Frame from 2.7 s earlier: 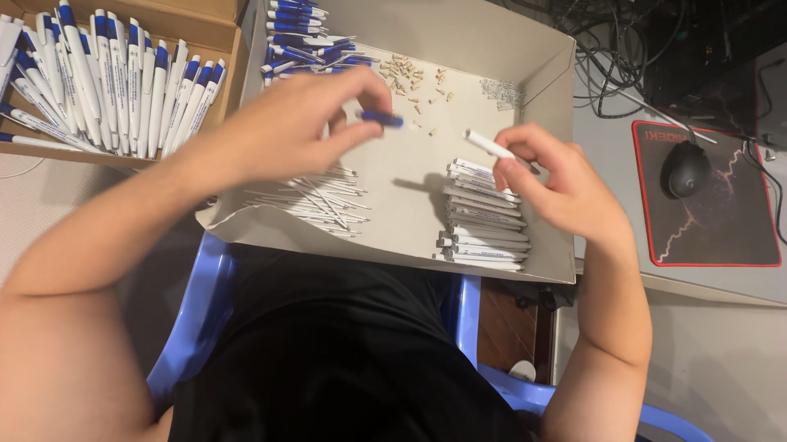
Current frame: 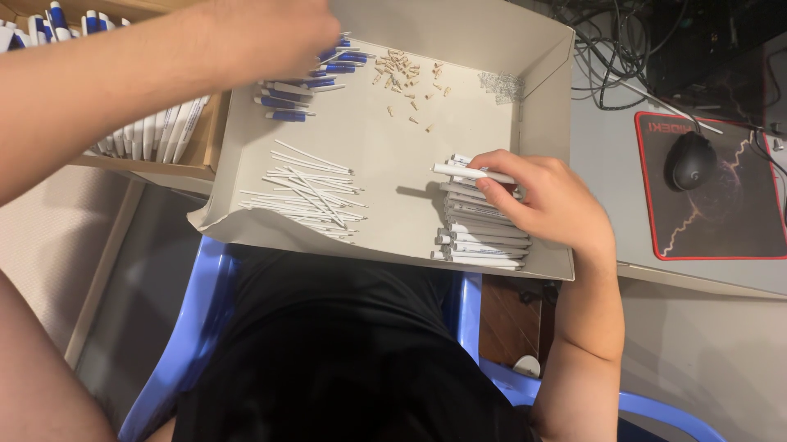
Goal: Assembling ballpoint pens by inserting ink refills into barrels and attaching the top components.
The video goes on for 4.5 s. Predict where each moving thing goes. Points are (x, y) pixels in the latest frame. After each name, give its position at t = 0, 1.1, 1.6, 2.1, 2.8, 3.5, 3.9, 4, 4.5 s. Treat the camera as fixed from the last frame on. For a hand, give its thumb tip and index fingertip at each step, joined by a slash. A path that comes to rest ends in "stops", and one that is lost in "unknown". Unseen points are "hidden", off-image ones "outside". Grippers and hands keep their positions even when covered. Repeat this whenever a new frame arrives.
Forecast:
white pen barrel: (473, 173) (487, 167) (492, 170) (485, 164) stops
white ink refill: hidden (423, 153) (375, 139) (367, 155) (391, 169) (313, 190) hidden hidden hidden
small metal spring: hidden hidden (416, 143) (405, 158) (428, 174) hidden hidden hidden hidden
left hand: (312, 60)/(286, 55) (388, 141)/(372, 149) (305, 131)/(308, 143) (302, 146)/(302, 157) (330, 151)/(319, 170) (265, 150)/(225, 164) (279, 134)/(262, 114) (277, 113)/(272, 93) (200, 65)/(192, 51)
right hand: (485, 183)/(472, 173) (502, 172)/(492, 175) (521, 176)/(508, 177) (504, 224)/(506, 224) (450, 189)/(454, 171) (531, 64)/(528, 79) (524, 68)/(539, 89) (523, 71)/(534, 95) (492, 142)/(489, 147)

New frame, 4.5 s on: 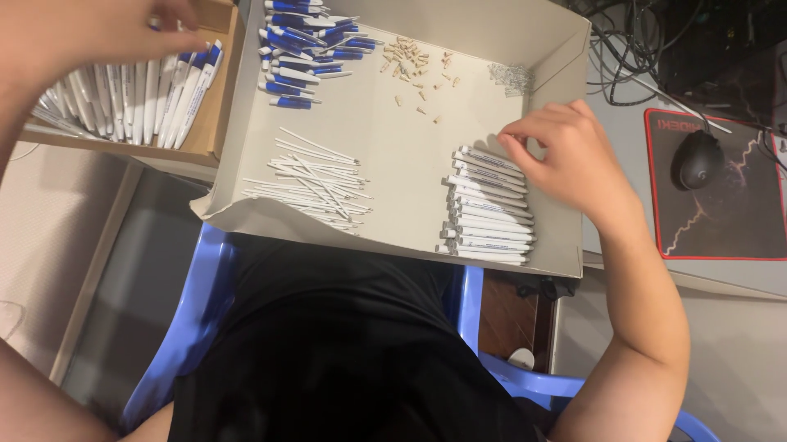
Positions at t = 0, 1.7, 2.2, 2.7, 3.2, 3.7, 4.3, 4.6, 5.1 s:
white and blue ballpoint pen: hidden hidden (434, 149) (428, 163) (426, 168) (428, 169) (428, 170) stops
right hand: (506, 138)/(502, 143) (508, 132)/(498, 134) (466, 181)/(458, 134) (472, 171)/(459, 180) (474, 172)/(470, 195) (473, 173)/(474, 200) (473, 174)/(494, 200) (472, 169)/(488, 199) (472, 174)/(476, 197)

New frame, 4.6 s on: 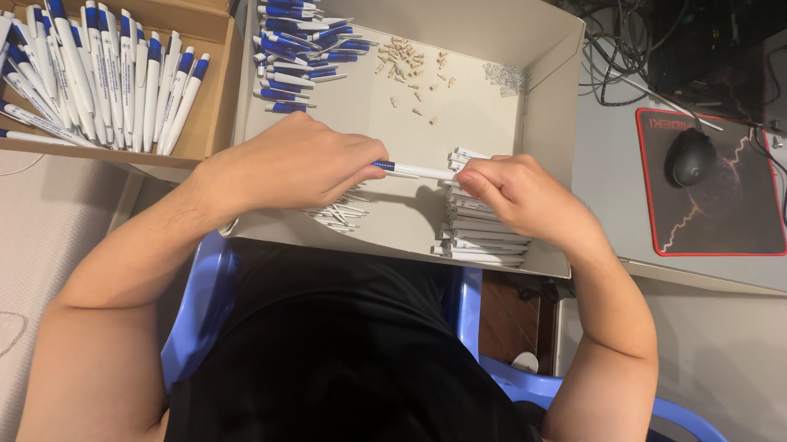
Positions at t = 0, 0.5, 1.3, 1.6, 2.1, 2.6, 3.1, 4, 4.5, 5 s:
white and blue ballpoint pen: (421, 172) (424, 176) (427, 163) (428, 162) (426, 165) (429, 165) (429, 165) (430, 165) (431, 165) (437, 161)
left hand: (378, 170)/(364, 173) (377, 171)/(356, 190) (385, 160)/(394, 155) (383, 168)/(393, 157) (381, 165)/(394, 154) (377, 163)/(393, 151) (375, 163)/(390, 152) (376, 164)/(392, 152) (376, 164)/(391, 153) (376, 150)/(371, 171)
right hand: (464, 170)/(481, 199) (464, 175)/(469, 197) (470, 160)/(463, 174) (468, 166)/(459, 172) (468, 167)/(464, 178) (463, 174)/(458, 177) (466, 176)/(461, 174) (465, 176)/(459, 168) (465, 176)/(453, 169) (465, 165)/(455, 160)

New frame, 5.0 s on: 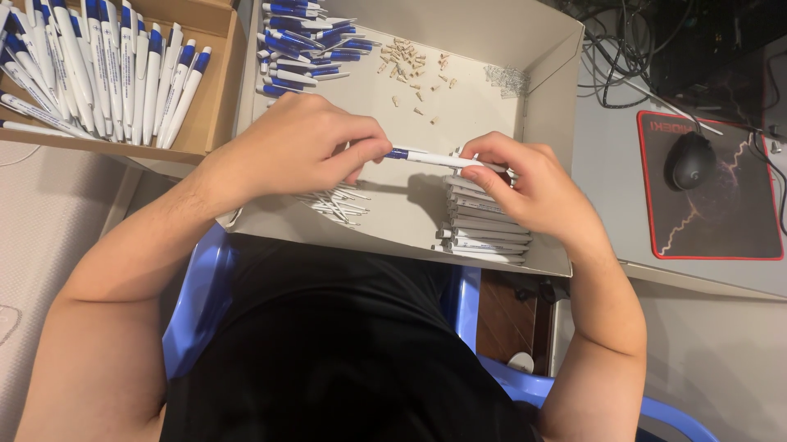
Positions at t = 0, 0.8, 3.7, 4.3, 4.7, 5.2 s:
white and blue ballpoint pen: (440, 160) (440, 151) (563, 129) (546, 144) (524, 152) (559, 135)
white ink refill: hidden hidden (514, 97) (489, 117) (461, 125) (441, 104)
left hand: (380, 147)/(374, 169) (385, 147)/(387, 151) unknown
right hand: (468, 165)/(459, 159) (476, 160)/(460, 157) (577, 143)/(575, 151) (564, 156)/(561, 164) (542, 163)/(539, 170) (576, 148)/(571, 160)

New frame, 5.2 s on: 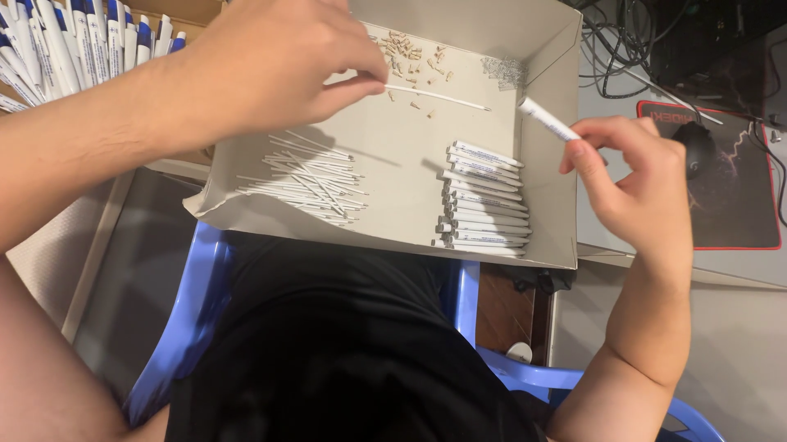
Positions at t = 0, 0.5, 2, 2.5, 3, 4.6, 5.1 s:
white and blue ballpoint pen: (557, 126) (584, 60) hidden hidden hidden hidden hidden
white ink refill: (437, 96) (320, 153) hidden hidden hidden hidden hidden
white and blue ballpoint pen: hidden hidden (139, 79) (139, 84) (140, 87) (316, 54) (448, 136)
left hand: (373, 83)/(367, 91) (289, 126)/(257, 146) unknown
right hand: (574, 140)/(569, 152) (610, 62)/(602, 75) (461, 114)/(464, 117) (454, 124)/(455, 136) (547, 55)/(537, 71) (503, 137)/(491, 83) (487, 147)/(469, 148)

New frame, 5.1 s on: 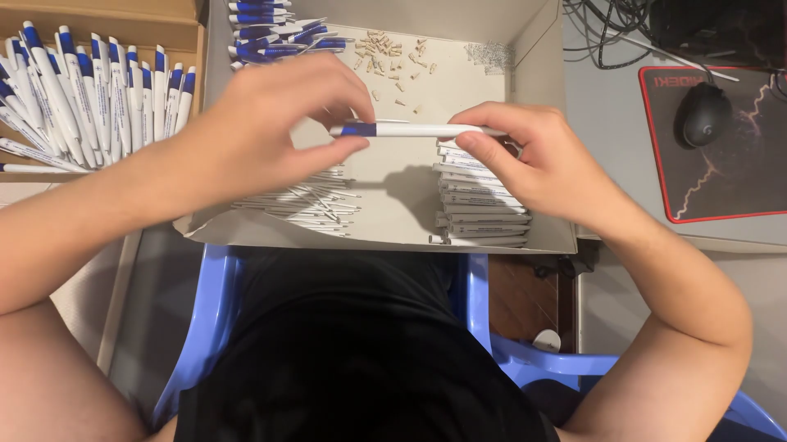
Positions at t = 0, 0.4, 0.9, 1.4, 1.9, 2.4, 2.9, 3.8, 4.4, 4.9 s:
white and blue ballpoint pen: (418, 130) (413, 139) (409, 143) (403, 134) (403, 138) (400, 139) (402, 142) (401, 145) (403, 151) (407, 155)
left hand: (363, 139)/(362, 125) (351, 112)/(354, 127) (370, 141)/(333, 140) (357, 135)/(338, 133) (355, 142)/(343, 136) (356, 146)/(343, 139) (357, 147)/(339, 141) (357, 150)/(337, 145) (358, 154)/(356, 142) (358, 156)/(364, 136)
right hand: (462, 137)/(445, 139) (456, 135)/(461, 179) (451, 143)/(464, 176) (458, 130)/(453, 169) (458, 132)/(448, 162) (451, 136)/(439, 157) (453, 139)/(439, 151) (446, 150)/(435, 150) (443, 144)/(447, 174) (443, 153)/(436, 173)

